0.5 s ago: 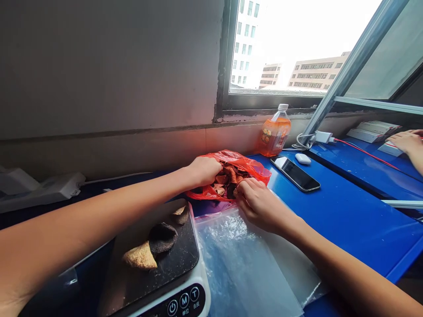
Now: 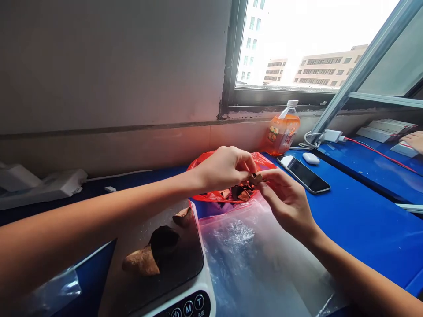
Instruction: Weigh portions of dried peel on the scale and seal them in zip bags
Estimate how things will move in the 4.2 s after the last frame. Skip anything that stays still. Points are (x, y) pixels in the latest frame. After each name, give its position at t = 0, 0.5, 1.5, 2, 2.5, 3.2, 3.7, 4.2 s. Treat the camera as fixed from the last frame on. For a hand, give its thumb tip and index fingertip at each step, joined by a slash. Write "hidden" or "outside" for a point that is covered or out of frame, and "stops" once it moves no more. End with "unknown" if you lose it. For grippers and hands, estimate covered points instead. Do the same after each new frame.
small dark peel scrap: (254, 180) (265, 177) (239, 193) (237, 195) (240, 193) (247, 189) (250, 188) (257, 178)
right hand: (259, 184)/(258, 183) (266, 181)/(267, 184) (245, 200)/(242, 202) (244, 199)/(241, 201) (246, 200)/(244, 203) (253, 195)/(250, 196) (253, 195)/(252, 194) (259, 179)/(260, 180)

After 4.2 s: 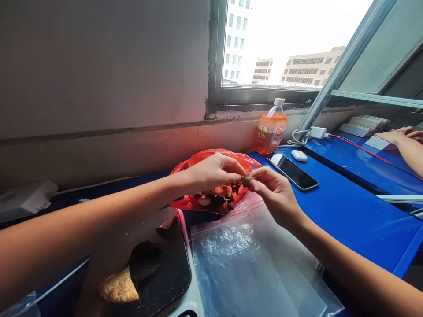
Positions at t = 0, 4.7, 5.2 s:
red plastic bag of dried peel: (217, 181) (211, 173) (212, 175)
small dark peel scrap: (246, 180) (248, 195) (247, 197)
left hand: (246, 180)/(249, 181) (237, 134)/(233, 133) unknown
right hand: (248, 182)/(250, 182) (251, 189)/(251, 190) (249, 192)/(251, 192)

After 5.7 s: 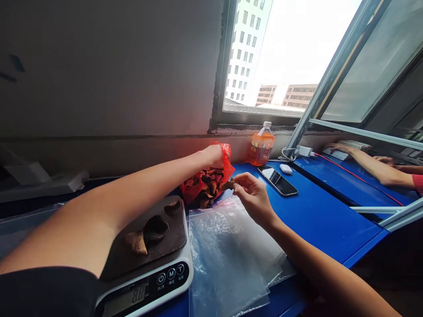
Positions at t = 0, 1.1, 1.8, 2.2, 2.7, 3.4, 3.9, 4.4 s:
red plastic bag of dried peel: (210, 178) (198, 191) stops
clear zip bag: (227, 257) (227, 257) (227, 257) (227, 257) (227, 257) (227, 257) (230, 269) outside
small dark peel scrap: (228, 185) (118, 282) (99, 252) (121, 240) (120, 249) (120, 249) (120, 249) hidden
left hand: (228, 167)/(225, 166) (152, 244)/(154, 235) (137, 228)/(139, 213) (136, 225)/(139, 220) (119, 218)/(124, 219) (78, 233)/(77, 255) (97, 236)/(117, 230) (158, 274)/(163, 256)
right hand: (231, 186)/(231, 186) (151, 245)/(154, 234) (156, 233)/(164, 220) (160, 231)/(167, 225) (181, 218)/(180, 215) (215, 224)/(204, 214) (225, 214)/(213, 210) (160, 265)/(167, 244)

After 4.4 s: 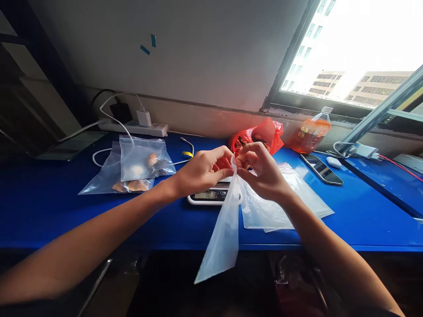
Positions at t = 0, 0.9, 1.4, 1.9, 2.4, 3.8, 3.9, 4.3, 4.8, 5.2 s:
clear zip bag: (223, 227) (212, 234) (201, 229) (180, 221) (164, 244) (175, 174) (178, 172) (182, 173) (181, 172) (170, 156)
left hand: (236, 171)/(236, 168) (221, 171)/(226, 178) (213, 160)/(204, 168) (189, 160)/(184, 168) (208, 184)/(204, 187) (204, 190)/(216, 130) (205, 188)/(216, 130) (209, 189)/(216, 133) (213, 185)/(215, 135) (205, 168)/(191, 108)
right hand: (236, 169)/(243, 158) (236, 178)/(238, 169) (228, 188)/(229, 175) (223, 167)/(219, 166) (211, 215)/(202, 218) (224, 161)/(225, 156) (224, 161)/(223, 160) (232, 157)/(232, 160) (214, 162)/(216, 159) (208, 175)/(211, 173)

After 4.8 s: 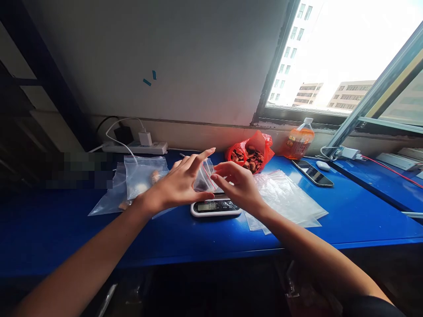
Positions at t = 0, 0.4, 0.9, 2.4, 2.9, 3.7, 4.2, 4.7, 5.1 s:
clear zip bag: (188, 186) (180, 172) (186, 183) (166, 179) stops
large tan peel piece: (206, 185) (206, 187) (215, 181) hidden hidden hidden hidden hidden hidden
left hand: (215, 196)/(214, 150) (207, 181)/(191, 130) (214, 199)/(213, 149) (194, 179)/(189, 140) (193, 180)/(189, 142) (194, 178)/(189, 141) (193, 178)/(190, 143) (194, 176)/(190, 143) (194, 174)/(189, 144)
right hand: (214, 174)/(216, 172) (209, 187)/(211, 185) (222, 167)/(219, 168) (209, 177)/(199, 179) (211, 176)/(205, 176) (202, 175)/(201, 175) (205, 178)/(202, 179) (206, 178)/(202, 179) (208, 177)/(206, 176)

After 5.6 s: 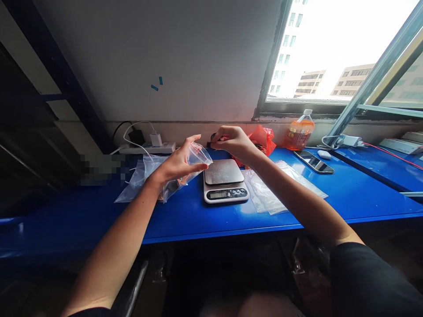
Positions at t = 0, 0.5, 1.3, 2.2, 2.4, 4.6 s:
clear zip bag: (184, 171) (167, 160) (179, 164) (212, 176) (208, 174) (157, 164)
left hand: (208, 166)/(199, 136) (181, 145)/(166, 120) (194, 156)/(180, 126) (202, 153)/(199, 154) (199, 151)/(197, 152) (156, 132)/(139, 127)
right hand: (211, 148)/(212, 145) (203, 168)/(202, 169) (192, 132)/(189, 132) (224, 148)/(225, 145) (225, 149)/(225, 145) (257, 152)/(256, 153)

